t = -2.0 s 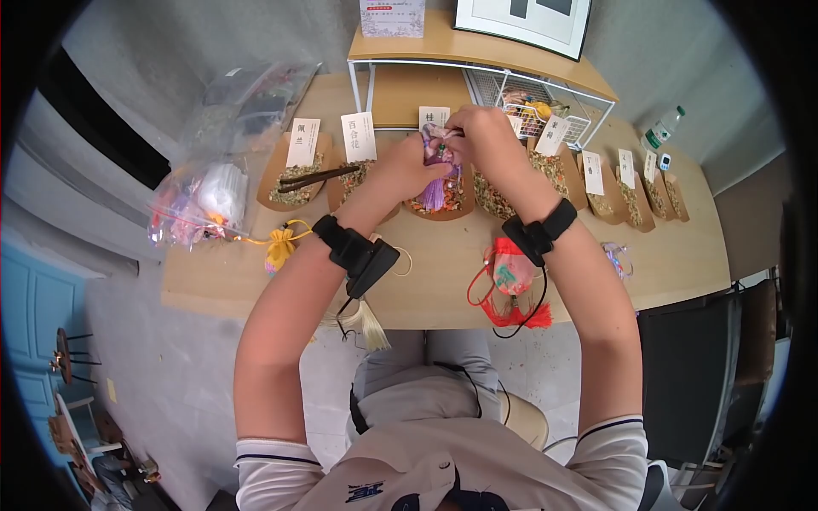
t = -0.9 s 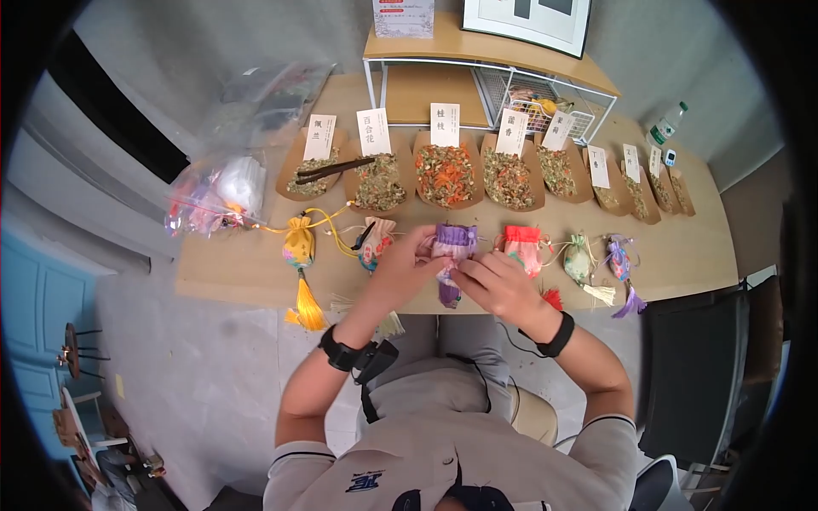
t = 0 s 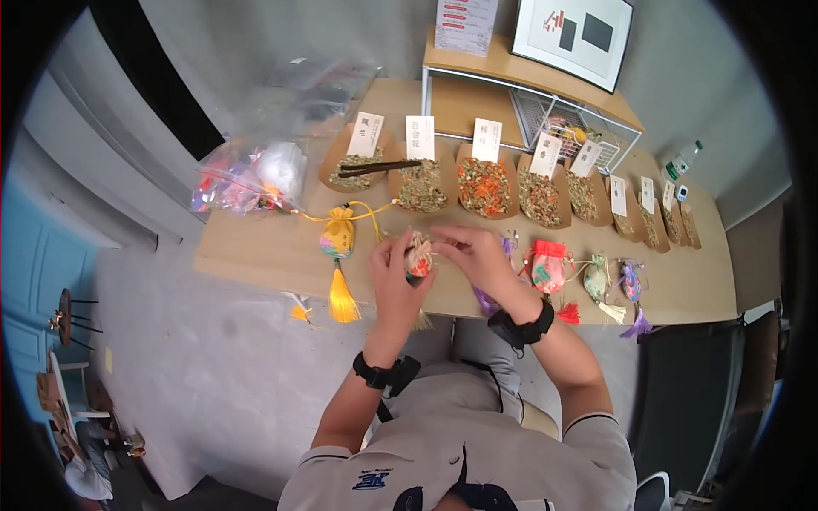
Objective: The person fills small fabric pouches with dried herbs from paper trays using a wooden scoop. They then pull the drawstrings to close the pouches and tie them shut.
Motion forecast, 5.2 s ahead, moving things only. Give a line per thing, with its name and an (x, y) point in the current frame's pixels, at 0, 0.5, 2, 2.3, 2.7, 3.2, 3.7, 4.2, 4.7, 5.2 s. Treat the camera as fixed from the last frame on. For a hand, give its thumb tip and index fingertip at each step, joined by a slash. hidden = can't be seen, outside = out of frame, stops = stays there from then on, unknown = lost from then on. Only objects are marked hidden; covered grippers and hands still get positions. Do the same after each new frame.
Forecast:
cream pouch with red and blue pattern: (418, 258) (423, 284) (448, 302) (439, 249) (427, 208) (420, 188) (416, 195) (423, 193) (422, 209) (424, 202)
left hand: (432, 272)/(405, 230) (403, 279)/(409, 263) (399, 308)/(419, 306) (397, 258)/(420, 249) (386, 234)/(410, 225) (415, 189)/(424, 167) (392, 199)/(411, 183) (417, 193)/(421, 186) (408, 208)/(423, 196) (404, 227)/(414, 211)
right hand: (438, 250)/(436, 234) (438, 276)/(437, 265) (473, 307)/(466, 295) (473, 274)/(461, 261) (461, 230)/(449, 221) (449, 216)/(437, 203) (450, 222)/(436, 213) (448, 215)/(439, 207) (448, 239)/(439, 230) (457, 229)/(439, 219)

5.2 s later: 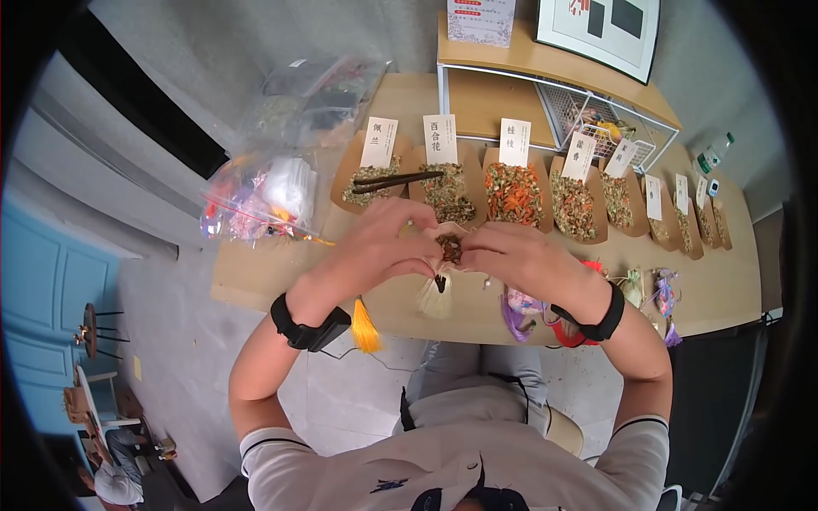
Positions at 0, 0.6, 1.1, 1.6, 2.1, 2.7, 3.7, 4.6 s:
cream pouch with red and blue pattern: (449, 248) (452, 260) (447, 227) (439, 207) (449, 198) (447, 178) stops
left hand: (426, 268)/(437, 251) (412, 269)/(420, 260) (438, 294)/(416, 205) (443, 248)/(414, 207) (439, 206)/(424, 186) (444, 179)/(424, 154) (442, 158)/(436, 146) (437, 169)/(430, 148)
right hand: (486, 269)/(466, 262) (484, 268)/(476, 264) (484, 249)/(473, 241) (458, 193)/(462, 183) (457, 188)/(458, 186) (453, 175)/(451, 173) (450, 179)/(451, 175) (447, 184)/(452, 172)

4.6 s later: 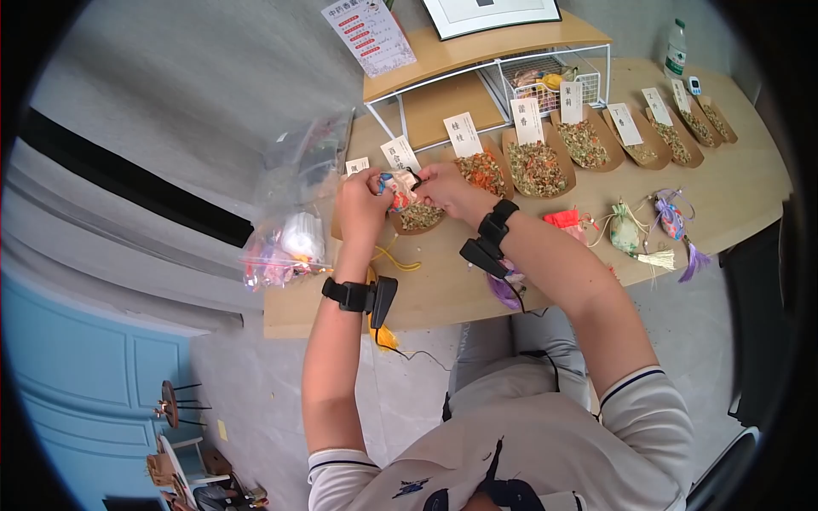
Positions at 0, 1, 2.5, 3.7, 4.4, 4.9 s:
cream pouch with red and blue pattern: (397, 189) (398, 195) (414, 251) (430, 277) stops
yellow tasseled pouch: (350, 272) (350, 272) (350, 272) (368, 315) (377, 330) (385, 357)
left hand: (385, 186)/(376, 172) (390, 203)/(384, 197) (394, 278)/(395, 274) (357, 308)/(353, 300) (363, 341)/(358, 336) (365, 353)/(366, 350)
right hand: (410, 193)/(413, 182) (414, 192)/(412, 184) (427, 223)/(421, 221) (363, 302)/(362, 295) (387, 336)/(378, 329) (399, 340)/(382, 334)

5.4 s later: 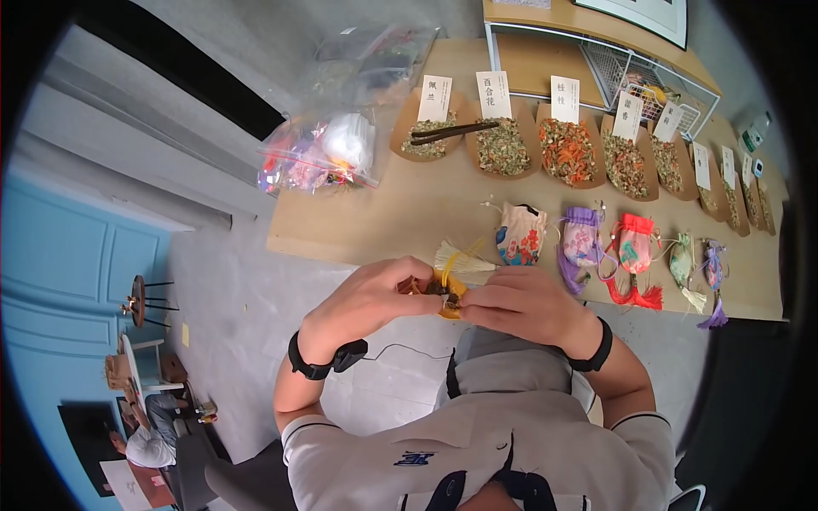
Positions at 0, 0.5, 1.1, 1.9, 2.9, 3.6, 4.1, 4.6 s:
yellow tasseled pouch: (445, 296) (447, 293) (440, 282) (413, 197) (412, 117) (421, 104) stops
left hand: (419, 310)/(434, 310) (434, 318)/(441, 299) (436, 306)/(426, 281) (442, 262)/(374, 194) (408, 101)/(391, 98) (421, 82)/(409, 77) (415, 86)/(400, 80) (419, 95)/(411, 86)
right hand: (480, 318)/(469, 311) (493, 275)/(477, 250) (478, 351)/(463, 326) (437, 189)/(437, 172) (422, 120)/(427, 132) (427, 109)/(425, 115) (427, 115)/(425, 117) (425, 118)/(423, 121)

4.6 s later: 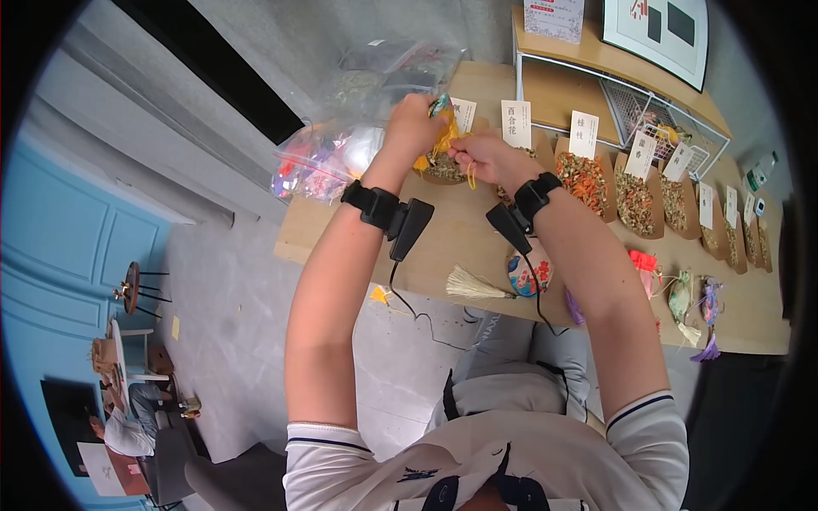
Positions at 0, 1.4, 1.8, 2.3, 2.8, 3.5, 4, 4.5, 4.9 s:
left hand: (447, 119)/(440, 108) (444, 114)/(421, 113) (442, 124)/(431, 111) (436, 126)/(428, 110) (430, 122)/(429, 107) (430, 115)/(426, 106) (417, 117)/(427, 103) (433, 120)/(413, 109) (422, 119)/(401, 125)

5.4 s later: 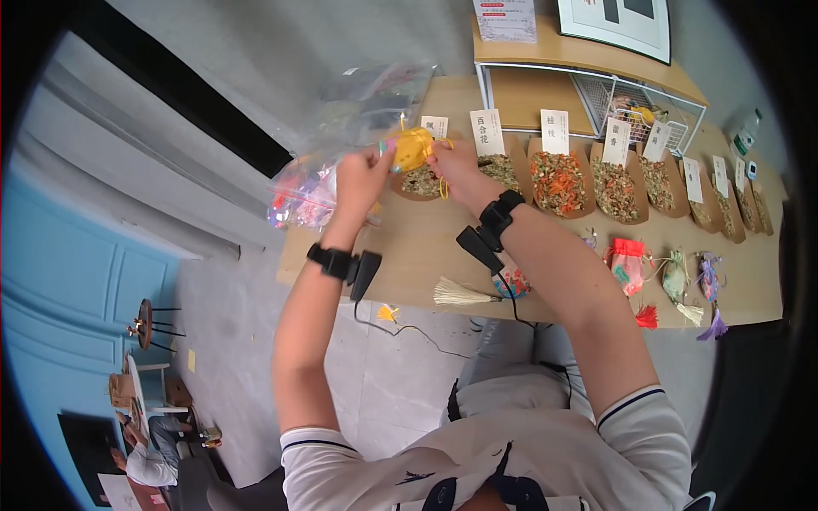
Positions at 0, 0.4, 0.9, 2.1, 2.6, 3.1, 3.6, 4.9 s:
yellow tasseled pouch: (410, 149) (406, 209) (411, 247) (423, 246) stops
pale green tasseled pouch: (675, 277) (675, 277) (675, 277) (677, 273) (688, 270) (700, 258) (682, 273) (675, 277)
left hand: (394, 154)/(385, 172) (395, 276)/(394, 253) (394, 320)/(382, 289) (677, 268)/(682, 252) (696, 252)/(697, 248) (691, 265)/(696, 258) (683, 258)/(690, 251) (665, 272)/(674, 265)
right hand: (431, 144)/(429, 151) (414, 177)/(420, 189) (422, 213)/(430, 216) (669, 286)/(684, 259) (700, 268)/(704, 255) (711, 256)/(715, 254) (696, 268)/(701, 261) (696, 280)/(700, 271)

